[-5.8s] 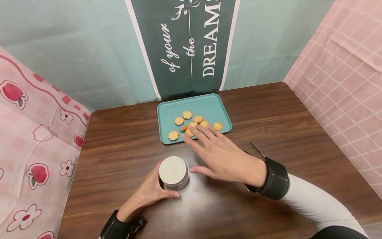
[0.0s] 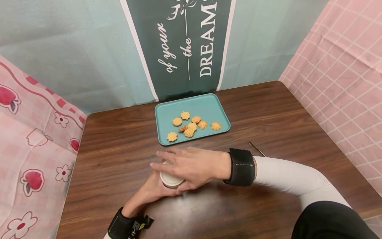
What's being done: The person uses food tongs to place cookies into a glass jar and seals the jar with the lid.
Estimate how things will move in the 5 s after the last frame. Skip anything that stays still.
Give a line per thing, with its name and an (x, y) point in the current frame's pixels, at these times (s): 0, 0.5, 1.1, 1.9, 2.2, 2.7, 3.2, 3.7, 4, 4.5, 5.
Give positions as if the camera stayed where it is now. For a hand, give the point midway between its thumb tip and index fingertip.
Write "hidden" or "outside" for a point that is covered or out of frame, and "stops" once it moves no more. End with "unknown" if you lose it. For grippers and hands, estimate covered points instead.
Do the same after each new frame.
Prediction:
right hand: (167, 182) (167, 179) (171, 179) (174, 183) (175, 182) (174, 183) (165, 182) (169, 179) (171, 182) (175, 184) (177, 185)

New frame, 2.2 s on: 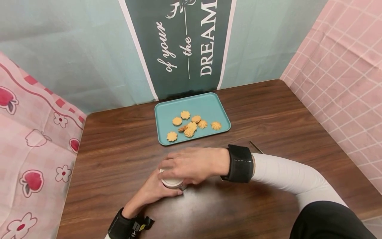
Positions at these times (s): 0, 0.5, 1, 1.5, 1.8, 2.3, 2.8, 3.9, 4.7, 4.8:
round cream jar lid: (173, 173) (173, 172) (172, 174) (173, 173) (173, 173) (173, 173) (173, 173) (176, 165) (194, 148) (196, 149)
right hand: (175, 183) (174, 184) (165, 183) (169, 181) (171, 183) (175, 185) (177, 186) (180, 176) (195, 157) (197, 157)

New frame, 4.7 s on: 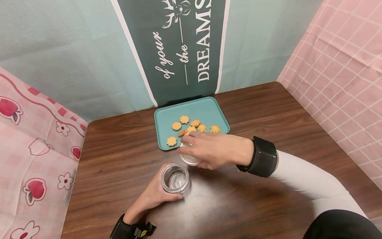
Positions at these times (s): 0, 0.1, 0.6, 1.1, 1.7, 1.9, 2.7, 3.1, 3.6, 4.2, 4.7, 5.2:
round cream jar lid: (192, 152) (194, 152) (201, 154) (205, 158) (207, 165) (208, 165) stops
right hand: (193, 161) (195, 161) (202, 162) (207, 165) (210, 172) (210, 172) (211, 174) (211, 174) (210, 174) (211, 163) (219, 155) (231, 150)

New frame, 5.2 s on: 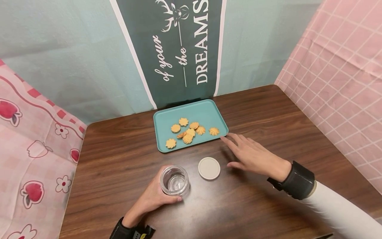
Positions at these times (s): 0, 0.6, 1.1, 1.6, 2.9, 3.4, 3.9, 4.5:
right hand: (229, 153) (241, 149) (256, 151) (263, 154) (267, 163) (269, 166) stops

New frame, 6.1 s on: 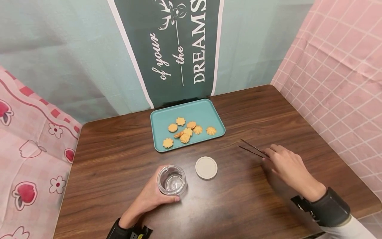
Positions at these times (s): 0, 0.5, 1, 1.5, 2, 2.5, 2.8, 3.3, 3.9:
thin metal food tongs: (260, 153) (256, 149) (250, 146) (240, 143) (228, 143) (217, 146) (212, 147) (209, 148) (208, 149)
left hand: (180, 185) (173, 183) (152, 168) (172, 152) (186, 146) (197, 148) (201, 151) stops
right hand: (270, 158) (266, 153) (260, 149) (250, 147) (238, 145) (227, 147) (223, 148) (219, 149) (219, 151)

